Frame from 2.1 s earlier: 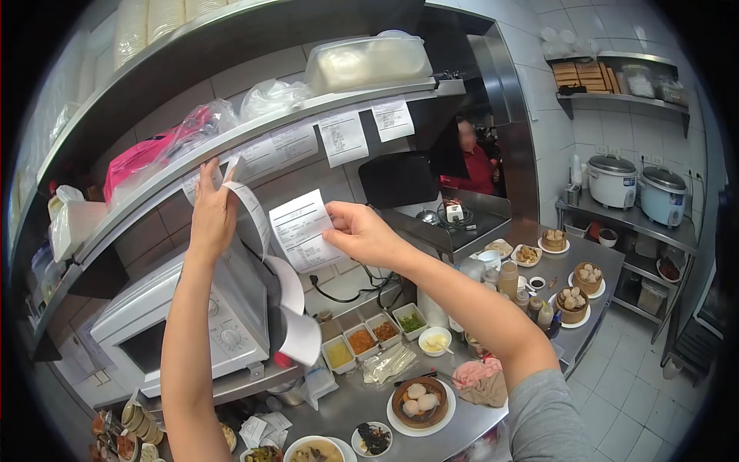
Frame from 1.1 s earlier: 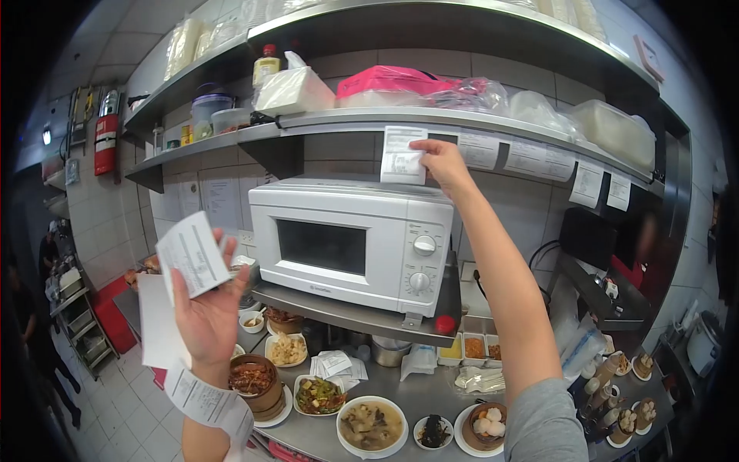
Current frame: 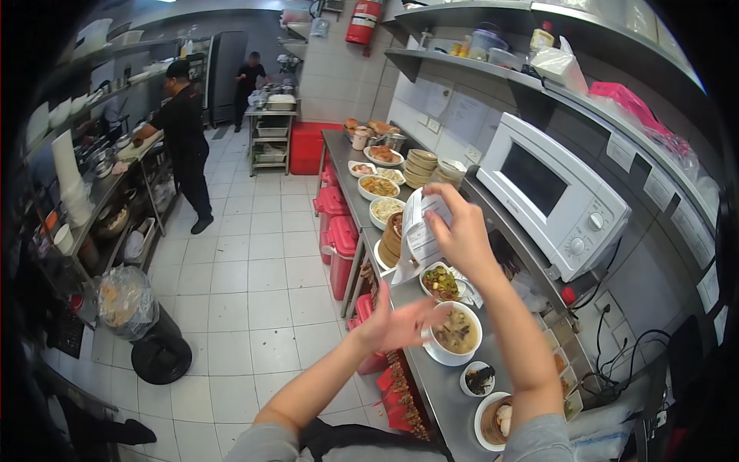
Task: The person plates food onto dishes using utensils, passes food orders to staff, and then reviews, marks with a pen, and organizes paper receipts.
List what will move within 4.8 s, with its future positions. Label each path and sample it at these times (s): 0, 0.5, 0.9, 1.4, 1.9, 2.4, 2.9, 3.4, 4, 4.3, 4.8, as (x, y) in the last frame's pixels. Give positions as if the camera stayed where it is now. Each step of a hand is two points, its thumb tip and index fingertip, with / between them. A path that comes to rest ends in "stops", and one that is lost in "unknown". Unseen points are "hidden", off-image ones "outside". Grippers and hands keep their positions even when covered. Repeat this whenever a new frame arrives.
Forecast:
bunch of white paper receipts: (420, 231) (336, 226) (281, 197) (290, 136) (384, 142) (419, 160) (382, 147) (354, 226) (363, 185) (310, 190) (170, 225)
folded white order receipt: hidden hidden hidden hidden hidden (434, 165) (551, 106) (558, 115) (523, 95) hidden hidden
left hand: (380, 280)/(438, 302) (320, 215)/(348, 205) (263, 192)/(293, 186) (285, 142)/(295, 133) (365, 128)/(377, 124) (422, 137)/(431, 150) (377, 129)/(386, 131) (353, 211)/(360, 210) (358, 187)/(357, 169) (268, 181)/(275, 178) (168, 213)/(168, 208)
right hand: (434, 216)/(432, 194) (405, 286)/(401, 281) (296, 187)/(299, 192) (328, 181)/(326, 170) (393, 143)/(395, 145) (433, 163)/(438, 163) (561, 109)/(562, 114) (574, 106)/(577, 118) (361, 180)/(368, 180) (318, 182)/(320, 189) (218, 210)/(217, 202)

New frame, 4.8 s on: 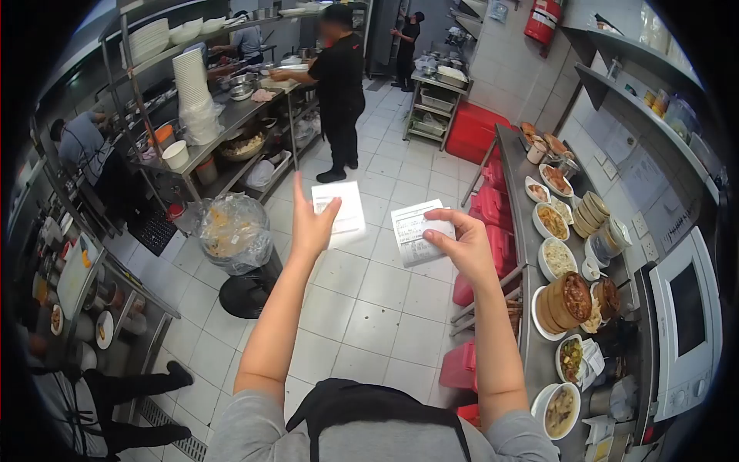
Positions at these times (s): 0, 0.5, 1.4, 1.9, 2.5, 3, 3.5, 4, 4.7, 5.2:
bunch of white paper receipts: (339, 215) (265, 210) (204, 190) (122, 227) (91, 233) (86, 214) (78, 273) (83, 296) (88, 210) (199, 149)
white printed order slip: hidden hidden hidden (145, 188) (105, 209) (100, 207) (48, 211) (26, 215) hidden hidden
left hand: (342, 199)/(341, 188) (250, 202)/(265, 206) (195, 197)/(203, 200) (113, 232)/(121, 232) (76, 229)/(87, 223) (88, 210)/(80, 204) (77, 273)/(71, 272) (82, 295)/(79, 294) (80, 214)/(85, 210) (188, 152)/(192, 138)
right hand: (427, 234)/(427, 220) (272, 203)/(274, 182) (210, 169)/(211, 168) (147, 173)/(150, 161) (103, 199)/(106, 208) (98, 201)/(103, 208) (47, 206)/(53, 204) unknown

